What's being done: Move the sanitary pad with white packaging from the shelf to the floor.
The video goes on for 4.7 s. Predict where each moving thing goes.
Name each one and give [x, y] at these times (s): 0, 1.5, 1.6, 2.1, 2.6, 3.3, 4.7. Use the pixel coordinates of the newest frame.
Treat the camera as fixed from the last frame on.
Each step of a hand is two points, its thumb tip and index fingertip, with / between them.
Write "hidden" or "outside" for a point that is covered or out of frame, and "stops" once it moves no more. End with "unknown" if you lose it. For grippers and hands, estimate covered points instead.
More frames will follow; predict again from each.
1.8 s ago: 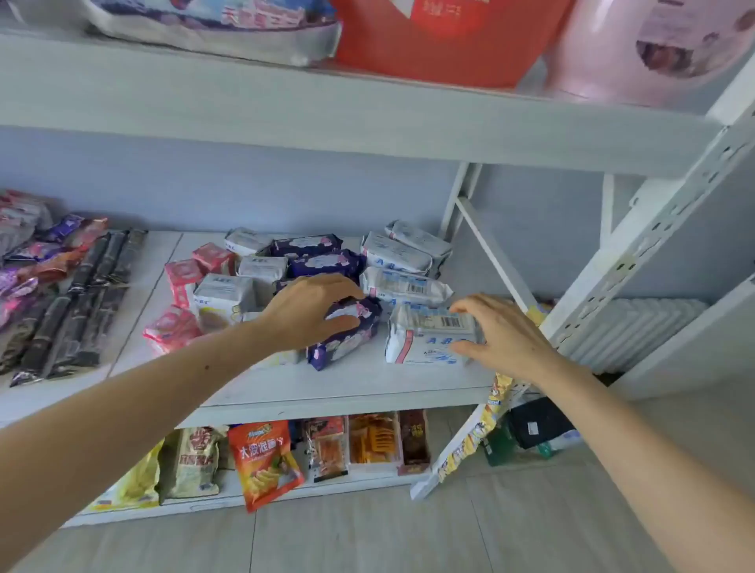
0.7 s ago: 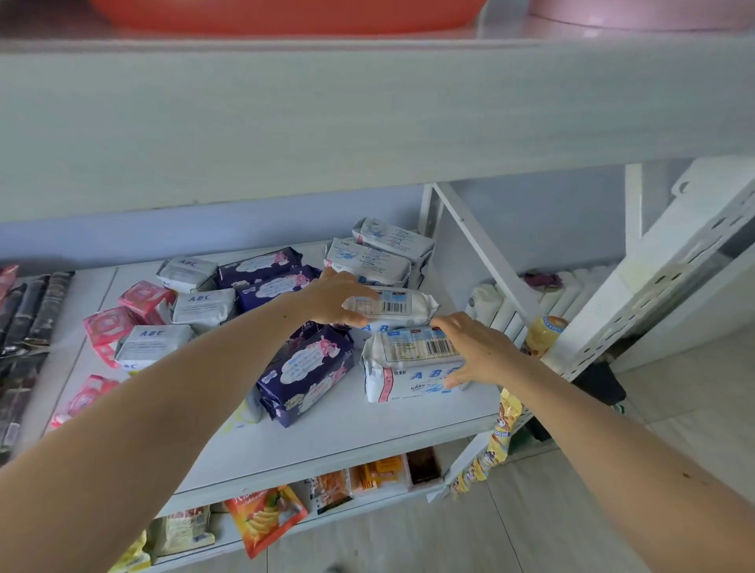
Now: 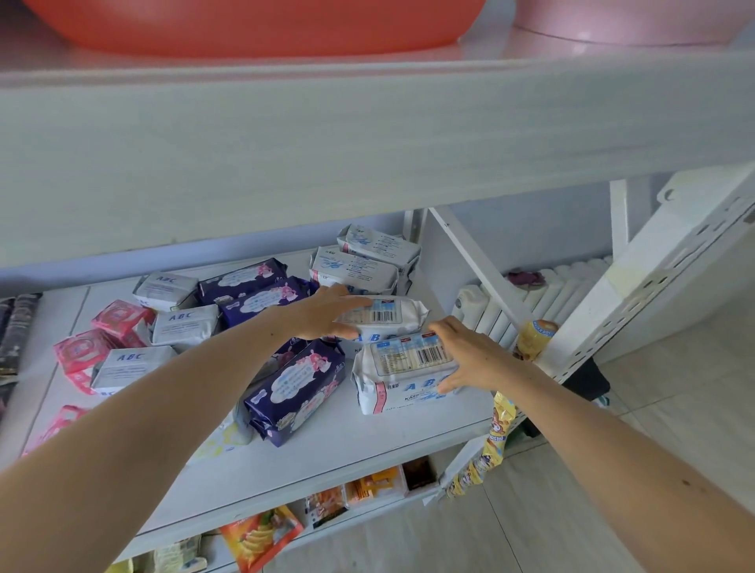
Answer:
white ABC sanitary pad pack: [403, 372] [444, 518] outside outside outside outside [406, 558]
white ABC sanitary pad pack: [383, 318] [417, 421] [435, 479] outside outside [401, 549] [403, 534]
left hand: [362, 332]/[372, 299] [370, 453]/[376, 372] [381, 515]/[386, 423] outside/[404, 566] outside/[390, 565] [389, 554]/[390, 535] [393, 546]/[384, 524]
right hand: [436, 387]/[429, 329] outside/[481, 434] outside/[494, 486] outside outside outside/[421, 559] [417, 571]/[420, 524]

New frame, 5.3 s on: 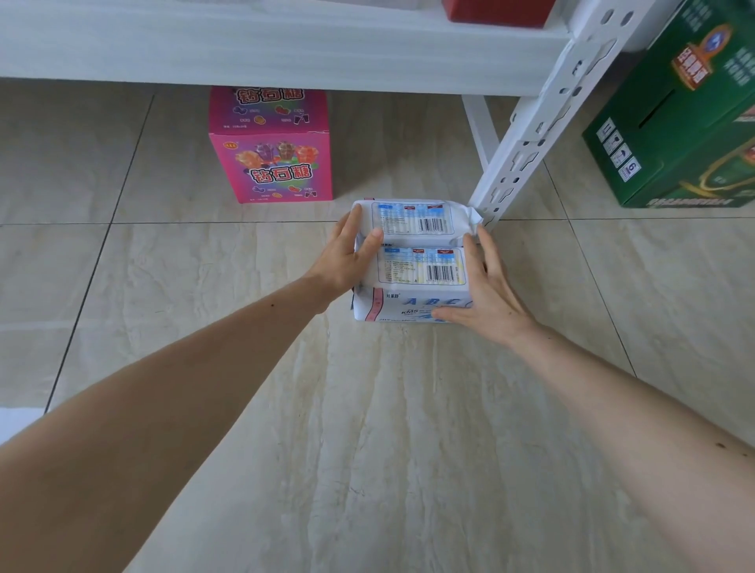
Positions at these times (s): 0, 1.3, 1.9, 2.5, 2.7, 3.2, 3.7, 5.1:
white ABC sanitary pad pack: [413, 281] [426, 272] stops

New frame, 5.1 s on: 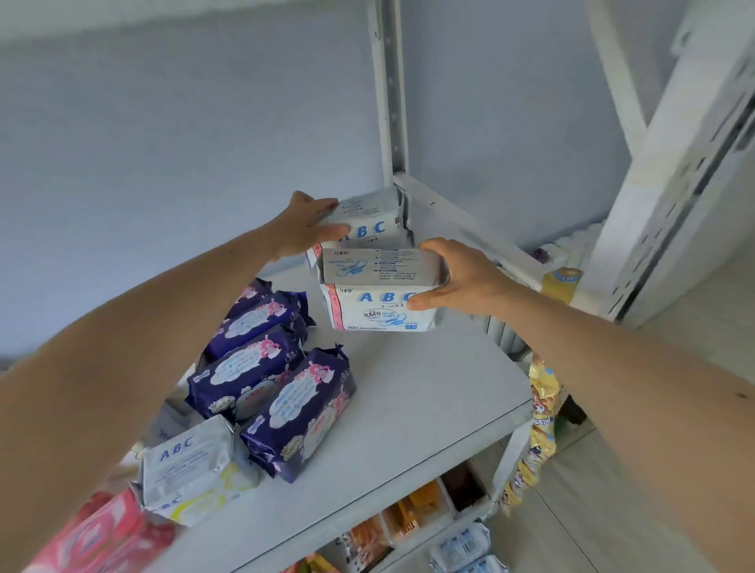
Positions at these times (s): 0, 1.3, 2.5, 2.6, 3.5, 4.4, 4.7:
white ABC sanitary pad pack: [380, 289] outside outside outside outside outside outside
white ABC sanitary pad pack: [360, 222] [487, 477] outside outside outside stops
left hand: [350, 226]/[340, 204] outside/[476, 512] outside outside outside outside outside
right hand: [411, 307]/[415, 255] outside outside outside outside outside outside

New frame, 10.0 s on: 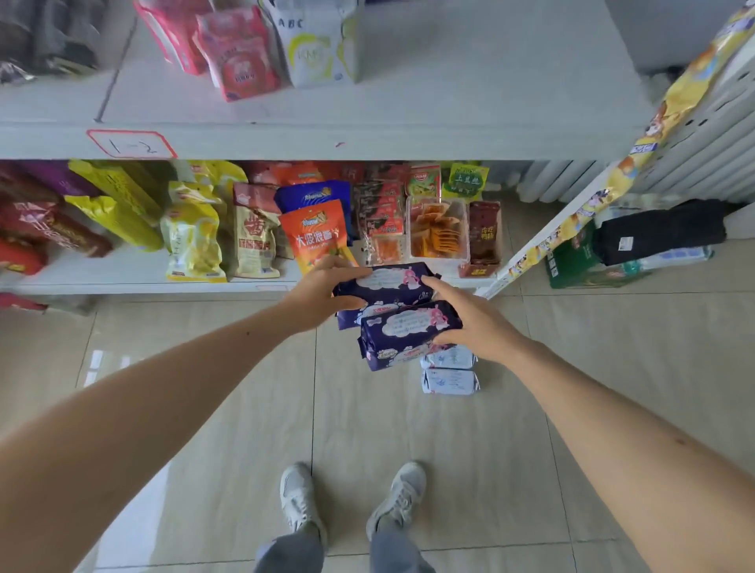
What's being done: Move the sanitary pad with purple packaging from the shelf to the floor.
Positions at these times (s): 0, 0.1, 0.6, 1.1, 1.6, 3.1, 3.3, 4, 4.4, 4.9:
purple sanitary pad pack: [409, 334] [406, 342] [384, 355] [393, 331] [392, 333] [392, 328] stops
purple sanitary pad pack: [383, 289] [383, 303] [374, 331] [386, 313] [387, 313] [396, 308] stops
left hand: [360, 303]/[367, 272] [363, 316]/[369, 289] [360, 342]/[363, 326] [376, 319]/[380, 308] [379, 315]/[368, 300] [386, 312]/[382, 299] [381, 316]/[375, 302] [388, 284]/[389, 271] [361, 142]/[367, 125] outside
right hand: [434, 341]/[424, 276] [427, 347]/[419, 292] [395, 359]/[392, 327] [403, 339]/[402, 314] [400, 344]/[400, 311] [396, 337]/[410, 307] [401, 344]/[410, 314] [452, 296]/[444, 273] [463, 149]/[445, 121] outside

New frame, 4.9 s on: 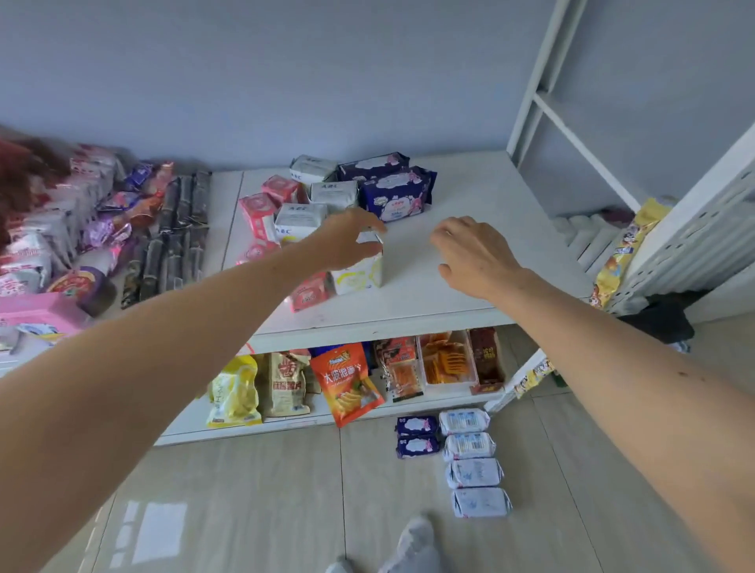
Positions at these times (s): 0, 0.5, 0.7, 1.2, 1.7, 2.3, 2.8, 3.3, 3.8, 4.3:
purple sanitary pad pack: [396, 195] [396, 195] [395, 201] [390, 208] [440, 218] [471, 226] [474, 279] [437, 427] [430, 503] [415, 500]
purple sanitary pad pack: [373, 167] [373, 167] [373, 167] [384, 165] [386, 178] [438, 176] [455, 231] [419, 392] [419, 473] [409, 483]
left hand: [378, 245]/[384, 233] [376, 195]/[378, 184] [373, 184]/[377, 171] [378, 170]/[383, 153] [386, 176]/[396, 152] [434, 172]/[449, 142] [443, 238]/[468, 201] [406, 409]/[428, 371] [411, 487]/[423, 460] [402, 489]/[411, 473]
right hand: [445, 257]/[439, 239] [441, 210]/[438, 188] [423, 215]/[413, 172] [417, 206]/[410, 178] [463, 218]/[459, 188] [502, 223]/[494, 189] [505, 293]/[499, 249] [466, 460]/[460, 405] [450, 516]/[445, 483] [426, 516]/[427, 489]

